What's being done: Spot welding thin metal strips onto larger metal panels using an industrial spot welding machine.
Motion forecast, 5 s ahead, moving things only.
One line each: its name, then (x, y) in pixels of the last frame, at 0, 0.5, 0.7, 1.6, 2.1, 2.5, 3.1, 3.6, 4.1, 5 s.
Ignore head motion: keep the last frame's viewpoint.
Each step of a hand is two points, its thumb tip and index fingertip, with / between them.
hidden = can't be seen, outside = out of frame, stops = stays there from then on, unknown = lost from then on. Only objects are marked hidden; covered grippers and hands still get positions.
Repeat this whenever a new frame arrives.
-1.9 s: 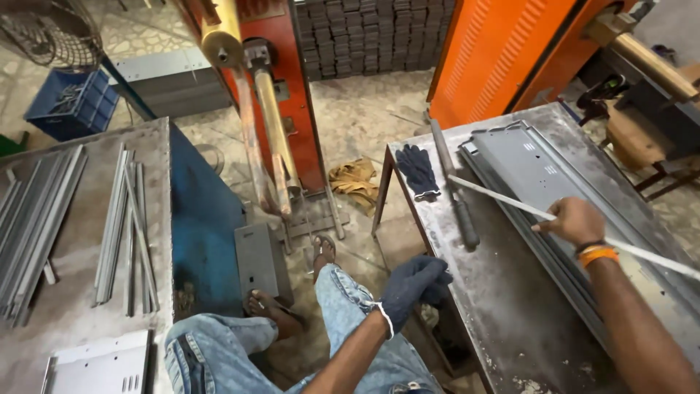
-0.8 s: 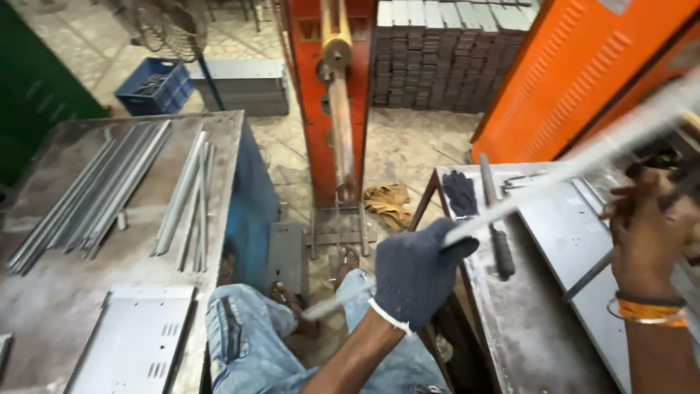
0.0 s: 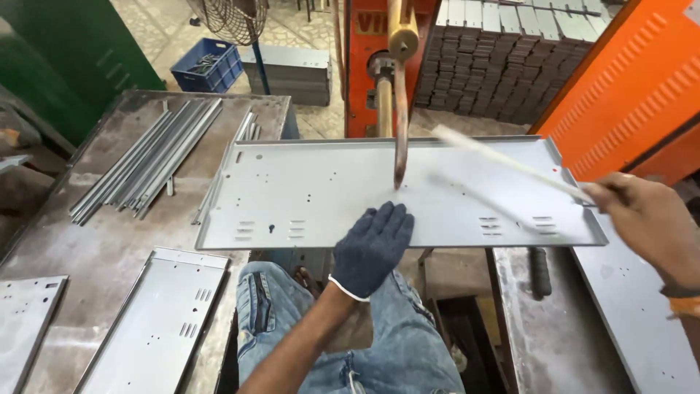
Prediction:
long metal spacer bar: (558, 186) (413, 162) (427, 146) (423, 138) (424, 139) (417, 138) (401, 137) (409, 138) (411, 138) (421, 140)
thin metal strip: hidden hidden hidden (240, 187) (243, 182) (171, 216) (381, 147) (393, 142) (394, 143) (404, 145)
left hand: (396, 238)/(405, 217) (405, 246)/(411, 223) (405, 246)/(410, 224) (259, 226)/(250, 229) (244, 233)/(245, 235) (101, 299)/(104, 286) (277, 164)/(275, 165) (262, 139)/(268, 136) (266, 137)/(271, 127) (277, 140)/(279, 135)
right hand: (593, 191)/(594, 189) (425, 161)/(435, 147) (433, 148)/(441, 134) (449, 146)/(455, 159) (449, 149)/(454, 140) (430, 139)/(428, 134) (416, 134)/(412, 135) (428, 138)/(425, 131) (431, 141)/(427, 135) (450, 145)/(447, 137)

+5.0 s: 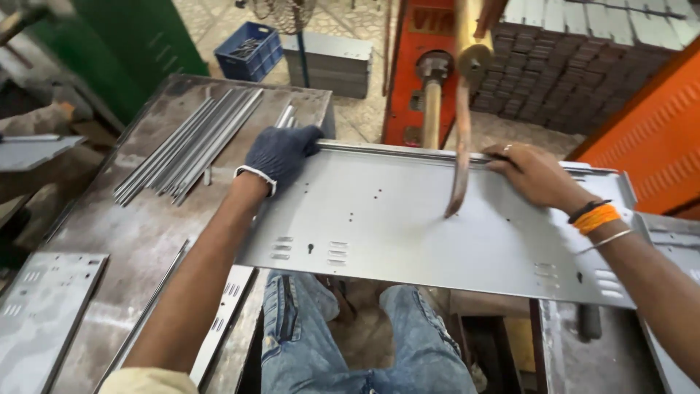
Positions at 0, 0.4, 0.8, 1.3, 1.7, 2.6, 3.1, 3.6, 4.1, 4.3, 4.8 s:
grey louvered metal panel: (437, 224) (447, 222) (447, 217) (447, 215) (454, 217) (452, 223) (453, 230) (461, 239) (456, 282) (450, 284) (459, 276)
long metal spacer bar: (465, 158) (467, 156) (465, 155) (468, 155) (474, 156) (475, 160) (478, 163) (477, 171) (478, 203) (473, 207) (476, 198)
thin metal strip: (443, 159) (437, 159) (435, 156) (437, 155) (443, 156) (456, 162) (458, 166) (458, 174) (456, 205) (454, 209) (459, 200)
left hand: (311, 144)/(314, 139) (306, 146)/(308, 145) (310, 142)/(316, 137) (316, 137)/(313, 137) (316, 139)/(321, 135) (314, 144)/(318, 141) (317, 144)/(318, 141) (316, 161)/(322, 153) (301, 188)/(306, 183) (298, 191)/(304, 188) (303, 189)/(308, 183)
right hand: (495, 165)/(492, 155) (570, 167)/(576, 166) (566, 168)/(567, 161) (566, 172)/(566, 167) (574, 169)/(575, 169) (581, 176)/(583, 176) (584, 178)/(584, 174) (594, 189)/(596, 191) (596, 224)/(596, 222) (595, 227)/(594, 222) (595, 220)/(598, 217)

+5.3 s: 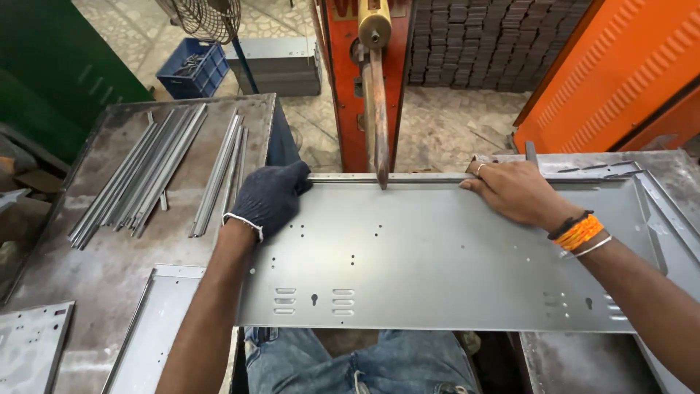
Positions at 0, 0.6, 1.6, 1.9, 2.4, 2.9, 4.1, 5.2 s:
grey louvered metal panel: (448, 252) (463, 257) (513, 253) (510, 256) (436, 241) (403, 242) (322, 263) (263, 278)
long metal spacer bar: (454, 177) (460, 179) (509, 180) (506, 179) (433, 170) (410, 171) (357, 186) (302, 198)
thin metal strip: (437, 182) (444, 184) (494, 185) (491, 184) (417, 175) (394, 175) (352, 191) (303, 202)
left hand: (293, 191)/(303, 179) (303, 192)/(309, 188) (357, 181)/(358, 181) (355, 176)/(354, 178) (269, 179)/(270, 183) (278, 168)/(271, 158) (359, 194)/(343, 196) (299, 205)/(284, 206)
right hand: (466, 184)/(478, 177) (474, 183)/(490, 184) (533, 185)/(552, 184) (530, 183)/(551, 186) (458, 175)/(471, 170) (458, 176)/(468, 178) (452, 180)/(453, 176) (433, 188)/(432, 185)

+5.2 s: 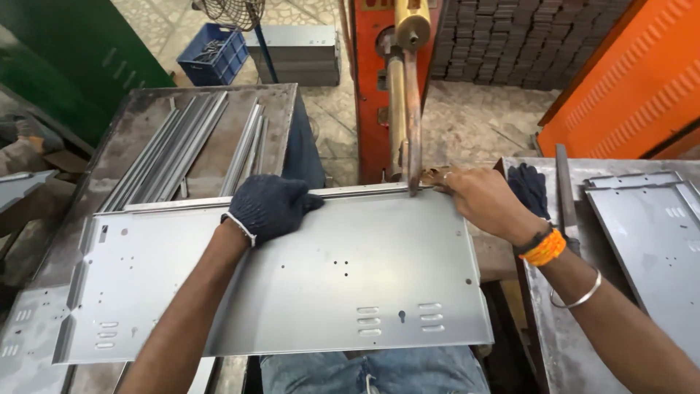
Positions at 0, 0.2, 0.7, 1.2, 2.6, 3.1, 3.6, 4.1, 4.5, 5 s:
grey louvered metal panel: (279, 274) (274, 281) (312, 321) (356, 345) (355, 346) (353, 347) (281, 359) outside (191, 296) (191, 296)
long metal spacer bar: (323, 194) (317, 201) (344, 240) (388, 277) (365, 281) (389, 279) (476, 280) (321, 291) (308, 296) (399, 291)
thin metal strip: (323, 198) (320, 205) (346, 245) (383, 280) (360, 286) (361, 285) (206, 336) (95, 389) outside hidden
left hand: (320, 201)/(303, 201) (318, 210)/(298, 212) (349, 251)/(328, 251) (383, 302)/(372, 279) (359, 302)/(343, 279) (354, 307)/(342, 282) (272, 286)/(268, 288) (97, 391)/outside (151, 329)/(134, 322) (342, 262)/(352, 264)
right hand: (459, 192)/(458, 189) (457, 202)/(455, 198) (466, 228)/(459, 217) (426, 295)/(429, 270) (384, 292)/(389, 264) (398, 288)/(408, 272) (485, 295)/(492, 290) (325, 299)/(333, 290) (313, 302)/(321, 294) (386, 306)/(398, 290)

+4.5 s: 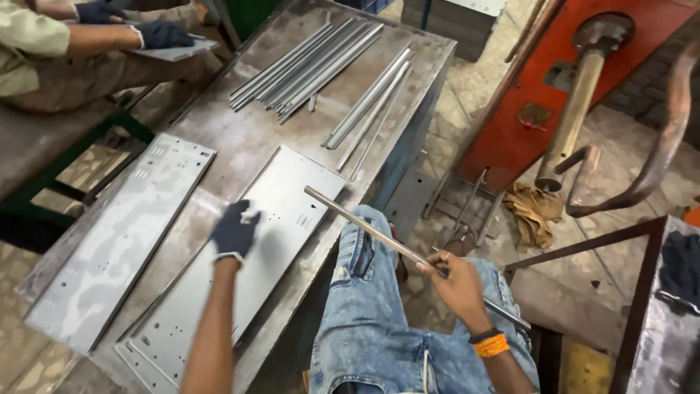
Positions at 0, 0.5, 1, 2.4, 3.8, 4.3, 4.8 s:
long metal spacer bar: (416, 258) (516, 299) outside outside (603, 279) (599, 265) (617, 286)
grey louvered metal panel: outside outside outside outside (643, 221) (664, 214) (610, 218)
left hand: (265, 217)/(253, 205) (477, 244)/(482, 251) (681, 373)/(675, 374) (672, 318)/outside (440, 190)/(485, 191) (395, 147)/(440, 134) (339, 191)/(365, 176)
right hand: (421, 266)/(428, 262) (497, 307)/(513, 297) outside outside (585, 267)/(569, 257) (565, 265)/(559, 253) (615, 276)/(622, 270)

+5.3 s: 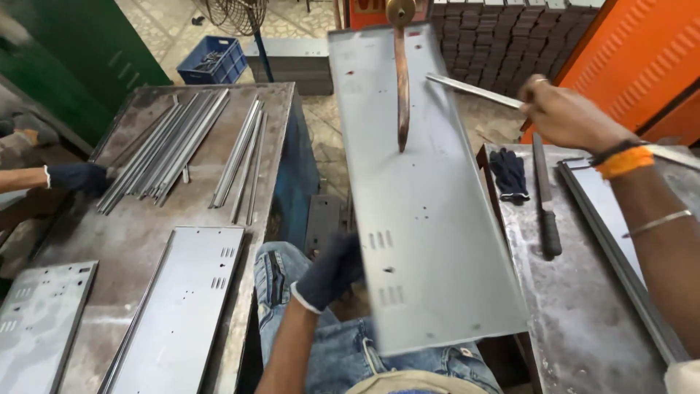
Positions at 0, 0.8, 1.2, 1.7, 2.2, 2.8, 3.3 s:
long metal spacer bar: (569, 118) (461, 128) (430, 136) (437, 113) (454, 119) (456, 119) (439, 115)
grey louvered metal panel: (421, 192) (417, 164) (415, 167) (423, 168) (438, 178) (423, 175) (425, 177)
thin metal strip: (247, 166) (247, 166) (247, 166) (247, 166) (247, 166) (258, 156) (229, 176)
left hand: (351, 234)/(378, 236) (415, 207)/(415, 196) (419, 211)/(417, 196) (427, 209)/(422, 191) (385, 221)/(390, 208) (256, 212)/(256, 216) (220, 252)/(221, 245)
right hand: (532, 103)/(534, 98) (437, 133)/(432, 124) (450, 140)/(452, 133) (442, 114)/(451, 106) (465, 118)/(466, 117) (466, 122)/(472, 120) (457, 113)/(455, 114)

